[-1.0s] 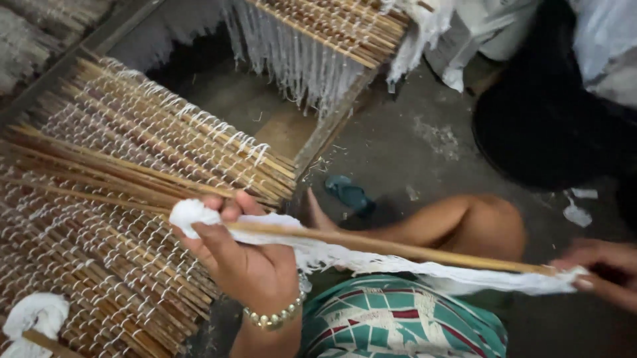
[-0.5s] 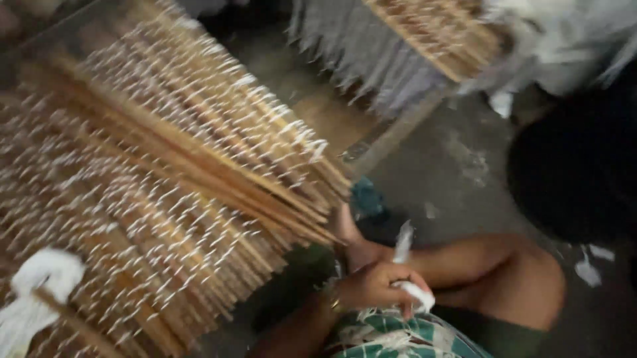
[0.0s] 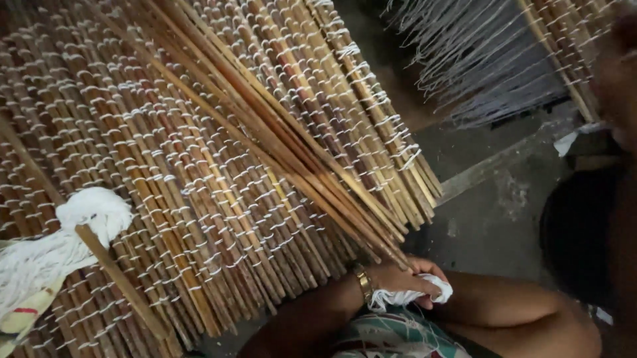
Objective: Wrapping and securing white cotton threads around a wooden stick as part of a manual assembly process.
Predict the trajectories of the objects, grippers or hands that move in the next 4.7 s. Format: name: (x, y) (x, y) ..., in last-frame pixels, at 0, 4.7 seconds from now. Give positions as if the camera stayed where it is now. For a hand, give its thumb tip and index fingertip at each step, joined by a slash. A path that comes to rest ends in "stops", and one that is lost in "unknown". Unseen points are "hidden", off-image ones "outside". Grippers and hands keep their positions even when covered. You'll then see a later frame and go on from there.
bundle of white cotton threads: (413, 292) (485, 269)
left hand: (439, 292)/(446, 287) (455, 246)/(481, 247)
right hand: (553, 61)/(561, 57) outside

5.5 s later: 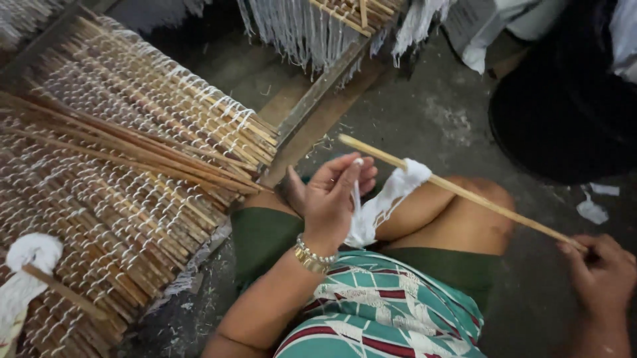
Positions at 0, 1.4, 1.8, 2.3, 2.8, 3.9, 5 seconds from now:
wooden stick: (466, 195) (360, 158) (459, 183) (426, 177) (423, 174) (384, 159) (387, 173)
bundle of white cotton threads: (388, 199) (434, 215) (443, 222) (433, 216) (437, 220) (428, 202) (439, 210)
left hand: (354, 168)/(359, 157) (281, 129)/(304, 107) (339, 146)/(354, 125) (413, 186)/(417, 196) (375, 163)/(390, 177) (427, 201)/(425, 195) (426, 202)/(420, 200)
right hand: (562, 241)/(571, 243) (500, 225)/(503, 209) (490, 201)/(484, 182) (456, 195)/(462, 191) (463, 193)/(475, 192) (444, 189)/(442, 180) (435, 199)/(451, 198)

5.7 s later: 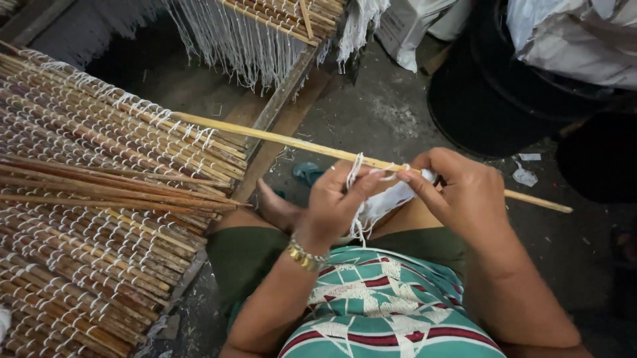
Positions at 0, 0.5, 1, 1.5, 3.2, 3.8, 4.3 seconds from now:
wooden stick: (372, 162) (385, 159) (371, 162) (380, 155) (429, 46) (365, 134) (363, 125)
bundle of white cotton threads: (390, 199) (399, 198) (395, 204) (375, 184) (488, 139) (426, 200) (442, 183)
left hand: (383, 169)/(380, 166) (324, 158)/(337, 162) (341, 168)/(350, 180) (279, 144)/(286, 153) (313, 172)/(315, 175) (423, 165)/(419, 146) (429, 184)/(424, 164)
right hand: (405, 175)/(416, 171) (423, 173)/(411, 161) (418, 175)/(406, 166) (408, 168)/(405, 160) (539, 80)/(536, 84) (479, 165)/(459, 155) (469, 168)/(462, 164)

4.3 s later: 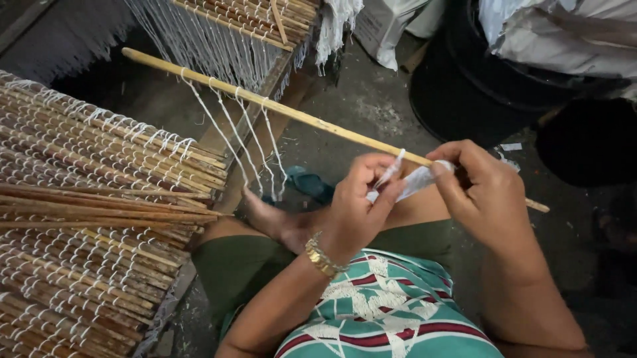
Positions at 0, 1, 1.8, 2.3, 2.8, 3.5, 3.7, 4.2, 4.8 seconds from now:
wooden stick: (334, 129) (321, 133) (313, 141) (305, 135) (307, 133) (324, 135) (335, 147) (336, 136) (375, 73)
bundle of white cotton threads: (413, 182) (403, 200) (405, 185) (409, 188) (395, 192) (397, 203) (406, 197) (393, 200) (433, 165)
left hand: (401, 184)/(394, 165) (393, 171)/(392, 170) (410, 186)/(397, 172) (408, 185)/(406, 179) (367, 166)/(373, 170) (381, 172)/(378, 158) (350, 160)/(354, 157) (290, 143)/(306, 152) (302, 157)/(317, 182)
right hand: (439, 166)/(432, 162) (420, 169)/(431, 166) (432, 163)/(417, 159) (417, 175)/(419, 164) (423, 173)/(419, 162) (432, 173)/(430, 162) (440, 173)/(420, 160) (424, 168)/(424, 162) (502, 112)/(503, 111)

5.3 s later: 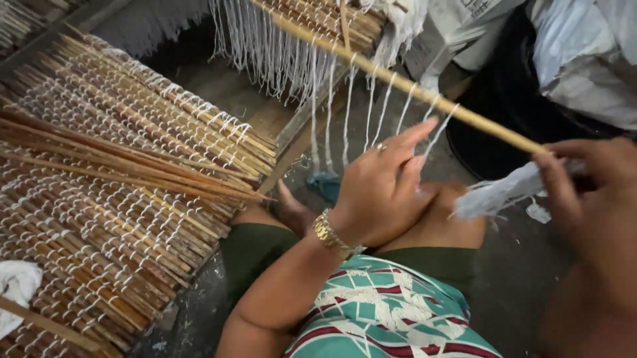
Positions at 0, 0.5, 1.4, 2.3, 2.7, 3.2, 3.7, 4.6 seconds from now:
wooden stick: (428, 97) (419, 118) (399, 145) (326, 94) (310, 104) (303, 98) (295, 90) (384, 49)
bundle of white cotton threads: (503, 191) (487, 214) (471, 217) (462, 226) (459, 227) (463, 233) (455, 223) (484, 191)
left hand: (416, 159)/(432, 127) (343, 124)/(344, 95) (458, 175)/(475, 173) (453, 185)/(451, 191) (424, 183)/(430, 193) (406, 161)/(412, 149) (417, 167)/(429, 186) (352, 155)/(361, 182)
right hand: (542, 155)/(549, 149) (528, 173)/(533, 165) (494, 198)/(490, 187) (505, 195)/(498, 186) (487, 192)/(502, 201) (500, 190)/(486, 174) (489, 188)/(471, 173) (551, 136)/(544, 128)

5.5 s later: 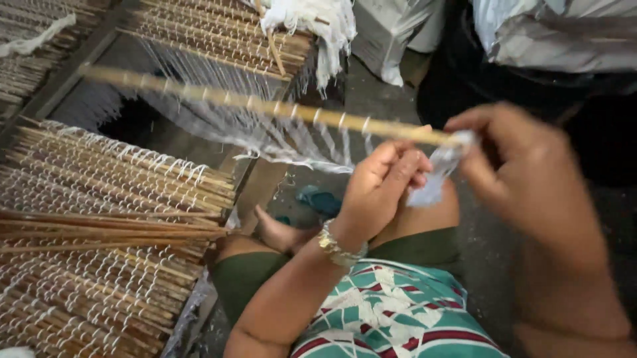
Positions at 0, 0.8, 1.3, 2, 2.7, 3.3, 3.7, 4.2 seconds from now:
wooden stick: (274, 107) (228, 105) (229, 118) (224, 120) (177, 145) (176, 138) (164, 103) (170, 105)
bundle of white cotton threads: (438, 171) (423, 180) (409, 190) (408, 188) (587, 210) (454, 219) stops
left hand: (413, 157)/(426, 135) (409, 176)/(406, 172) (383, 169)/(388, 170) (374, 163)/(382, 147) (251, 155)/(270, 147) (338, 169)/(355, 164) (387, 165)/(385, 141) (383, 168)/(384, 161)
right hand: (466, 148)/(452, 128) (438, 153)/(418, 147) (425, 167)/(420, 154) (424, 166)/(413, 158) (591, 187)/(598, 169) (430, 147)/(415, 142) (396, 155)/(392, 145) (408, 140)/(395, 137)

